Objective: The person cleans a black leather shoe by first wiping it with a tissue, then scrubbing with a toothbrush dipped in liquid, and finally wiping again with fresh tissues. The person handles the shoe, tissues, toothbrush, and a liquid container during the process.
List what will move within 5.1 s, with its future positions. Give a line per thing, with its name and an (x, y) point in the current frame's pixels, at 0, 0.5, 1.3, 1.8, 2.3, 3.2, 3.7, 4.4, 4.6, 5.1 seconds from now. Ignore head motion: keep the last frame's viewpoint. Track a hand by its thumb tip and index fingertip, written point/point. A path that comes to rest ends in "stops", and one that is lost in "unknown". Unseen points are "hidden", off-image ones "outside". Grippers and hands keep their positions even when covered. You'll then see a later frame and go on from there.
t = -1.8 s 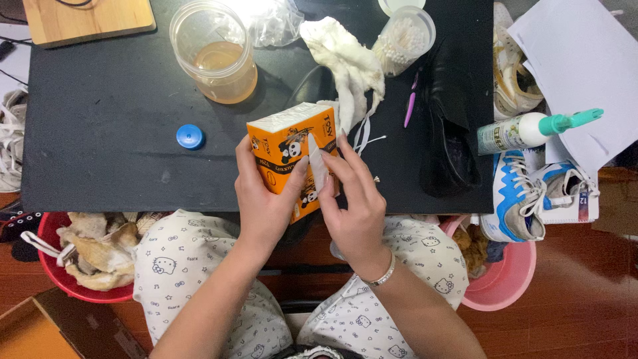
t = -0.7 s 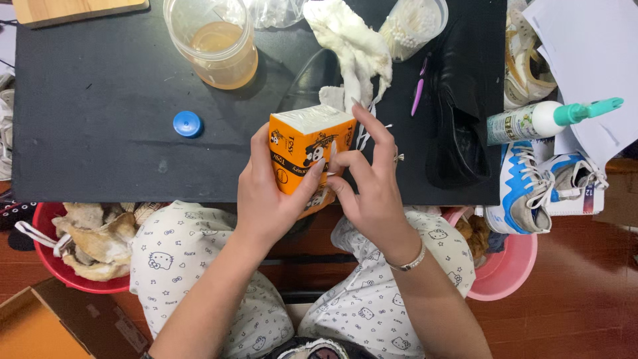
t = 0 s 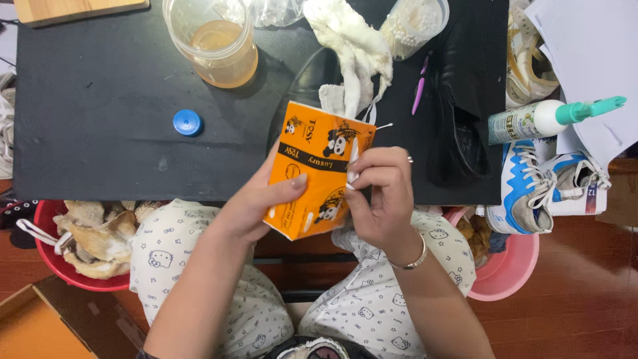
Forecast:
orange tissue pack: (317, 172) (285, 152) (277, 136) (152, 86) (127, 76) (118, 68) stops
black leather shoe: (307, 88) (307, 88) (307, 88) (307, 88) (307, 88) (299, 136) (281, 131) (267, 122) (264, 119) (257, 123)
purple toothbrush: (421, 84) (421, 84) (421, 84) (421, 84) (421, 84) (421, 84) (424, 46) (417, 61) (404, 81) (328, 124)
white tissue: (353, 165) (339, 162) (434, 114) (442, 126) (418, 126) (370, 131) (325, 146) stops
white tissue: hidden hidden (362, 132) (397, 159) (401, 167) (370, 173) (337, 185) stops
white tissue: hidden hidden hidden (186, 59) (128, 61) (99, 47) stops
left hand: (301, 181)/(311, 131) (276, 152)/(288, 118) (270, 140)/(271, 106) (91, 90)/(132, 60) (84, 82)/(87, 74) (272, 157)/(278, 118) (258, 177)/(264, 131) (255, 167)/(266, 129) (255, 163)/(266, 127) (234, 154)/(246, 122)
right hand: (342, 185)/(358, 181) (366, 159)/(396, 144) (427, 126)/(419, 108) (451, 118)/(437, 107) (425, 127)/(424, 106) (365, 133)/(375, 78) (414, 92)/(420, 58) (425, 103)/(430, 92) (417, 126)/(414, 120) (359, 169)/(357, 167)

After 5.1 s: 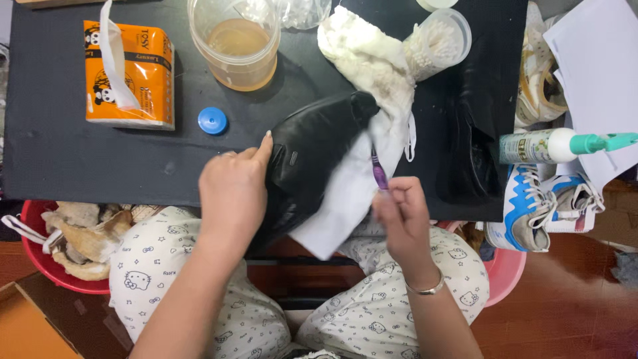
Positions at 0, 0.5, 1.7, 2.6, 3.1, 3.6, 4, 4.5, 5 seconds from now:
black leather shoe: (304, 165) (294, 163) (281, 168) (287, 165) (289, 172) (291, 173) (296, 177) stops
purple toothbrush: (377, 165) (320, 196) (328, 191) (309, 191) (314, 185) (333, 157) (330, 166) (318, 174) (355, 160)
left hand: (251, 170)/(266, 136) (248, 159)/(260, 135) (285, 169)/(287, 190) (266, 172)/(292, 166) (270, 183)/(287, 173) (275, 190)/(289, 181) (282, 197)/(290, 193) (282, 198)/(291, 194) (284, 198)/(302, 185)
right hand: (386, 195)/(383, 192) (337, 222)/(328, 190) (342, 222)/(337, 190) (344, 226)/(327, 194) (358, 209)/(338, 181) (354, 198)/(342, 165) (364, 195)/(353, 165) (348, 203)/(335, 168) (368, 193)/(366, 160)

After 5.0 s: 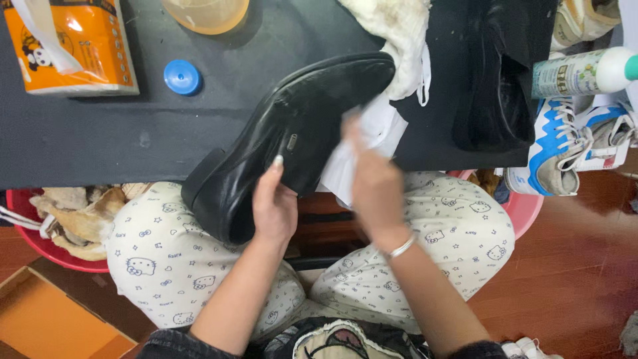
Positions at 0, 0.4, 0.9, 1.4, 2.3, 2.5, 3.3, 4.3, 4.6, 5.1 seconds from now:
black leather shoe: (287, 142) (282, 135) (286, 145) (283, 146) stops
purple toothbrush: (349, 115) (390, 100) (453, 98) (443, 85) (439, 90) stops
white tissue: (379, 130) (379, 130) (379, 130) (379, 130) (420, 65) (329, 52) (388, 155) (321, 143) (334, 143) (378, 81)
left hand: (273, 165)/(292, 149) (287, 155)/(291, 144) (286, 175)/(295, 152) (247, 172)/(287, 138) (226, 169)/(276, 130) (212, 176)/(270, 129) (209, 180)/(265, 127) (216, 177)/(266, 129) stops
right hand: (366, 153)/(361, 115) (377, 150)/(377, 115) (427, 133)/(437, 96) (426, 123)/(428, 95) (417, 87)/(454, 55) (324, 91)/(338, 49) (422, 155)/(392, 134) (327, 151)/(318, 114) (337, 150)/(325, 132) (381, 83)/(384, 77)

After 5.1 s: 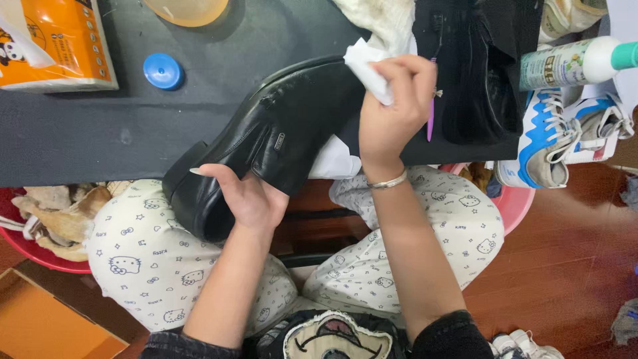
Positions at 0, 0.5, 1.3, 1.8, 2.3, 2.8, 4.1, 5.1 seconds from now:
black leather shoe: (271, 142) (266, 142) (268, 140) (264, 139) (267, 139) (269, 135) (266, 129) (270, 137)
white tissue: (369, 68) (303, 137) (312, 77) (311, 85) (330, 92) (332, 84) (314, 154) (367, 137)
left hand: (201, 169)/(260, 121) (201, 167)/(253, 120) (222, 167)/(269, 130) (223, 163)/(272, 129) (219, 160)/(271, 126) (212, 152)/(272, 120) (195, 157)/(257, 118) (201, 159)/(268, 113)
right hand: (374, 72)/(377, 65) (307, 158)/(286, 130) (309, 114)/(281, 77) (316, 124)/(285, 78) (327, 128)/(310, 88) (327, 120)/(314, 76) (301, 173)/(276, 146) (371, 153)/(369, 111)

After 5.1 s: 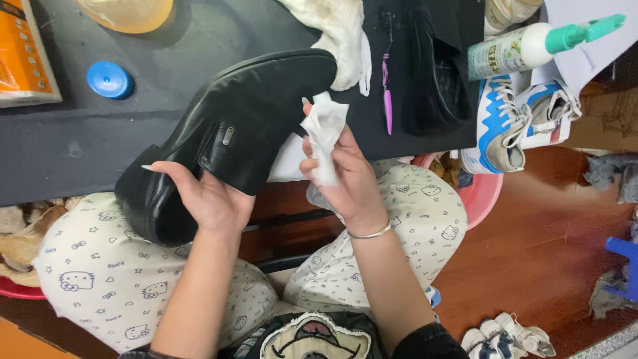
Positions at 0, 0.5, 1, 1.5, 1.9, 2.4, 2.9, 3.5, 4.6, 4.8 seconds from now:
black leather shoe: (227, 140) (229, 143) (222, 141) (217, 140) (211, 132) (202, 126) (202, 125) (198, 121) (185, 117) (169, 134)
purple toothbrush: (386, 76) (386, 76) (386, 76) (386, 76) (386, 76) (386, 76) (386, 76) (386, 76) (408, 54) (388, 43)
white tissue: (325, 135) (300, 68) (235, 81) (253, 77) (331, 62) (330, 114) (330, 114) (324, 104) (313, 154) (313, 154)
white tissue: (289, 162) (289, 162) (289, 162) (289, 162) (289, 162) (289, 162) (282, 166) (344, 81) outside outside
left hand: (152, 164)/(225, 116) (179, 160)/(231, 128) (180, 158)/(239, 130) (166, 148)/(225, 118) (137, 136)/(204, 107) (117, 125)/(188, 91) (111, 127)/(182, 95) (191, 116)/(204, 100) (197, 178)/(187, 123) (186, 214)/(172, 155)
right hand: (329, 150)/(325, 109) (315, 95)/(306, 64) (265, 103)/(234, 74) (278, 98)/(247, 63) (338, 86)/(332, 48) (331, 147)/(341, 114) (312, 154)/(314, 153) (324, 126)/(331, 70) (400, 81)/(411, 72) (391, 73)/(400, 65)

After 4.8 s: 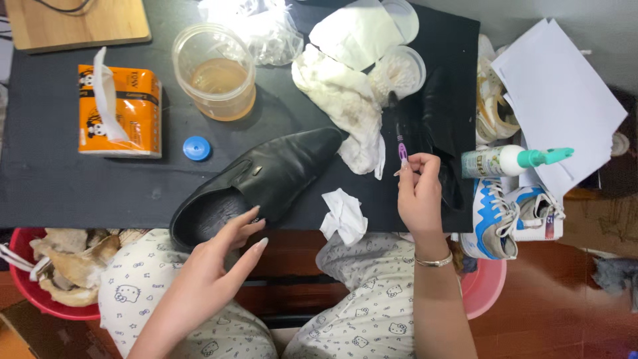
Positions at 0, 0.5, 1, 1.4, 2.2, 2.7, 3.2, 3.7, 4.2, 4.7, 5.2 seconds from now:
orange tissue pack: (120, 112) (120, 112) (120, 112) (113, 87) (152, 130) (179, 124) (142, 139) stops
purple toothbrush: (402, 148) (373, 126) (375, 126) (376, 125) (169, 113) (127, 97) (203, 113) (308, 160) (300, 206) (297, 213) (296, 216)
white tissue: (106, 98) (106, 98) (105, 100) (53, 72) (134, 120) (102, 120) (143, 111) (282, 153) (279, 165) (273, 176) (274, 178)
left hand: (258, 249)/(253, 208) (264, 182)/(251, 177) (94, 118)/(81, 118) (33, 110)/(25, 113) (107, 131)/(97, 131) (51, 131)/(61, 137) (119, 138)/(124, 128) (202, 157)/(260, 146) (277, 173)/(266, 152) (278, 172)/(268, 168) (269, 172)/(272, 172)
right hand: (403, 166)/(410, 161) (361, 140)/(370, 134) (362, 140)/(371, 130) (366, 136)/(371, 129) (163, 180)/(182, 129) (131, 166)/(143, 109) (182, 164)/(207, 141) (309, 195)/(307, 199) (301, 214)/(300, 207) (298, 222)/(300, 215) (297, 225)/(299, 226)

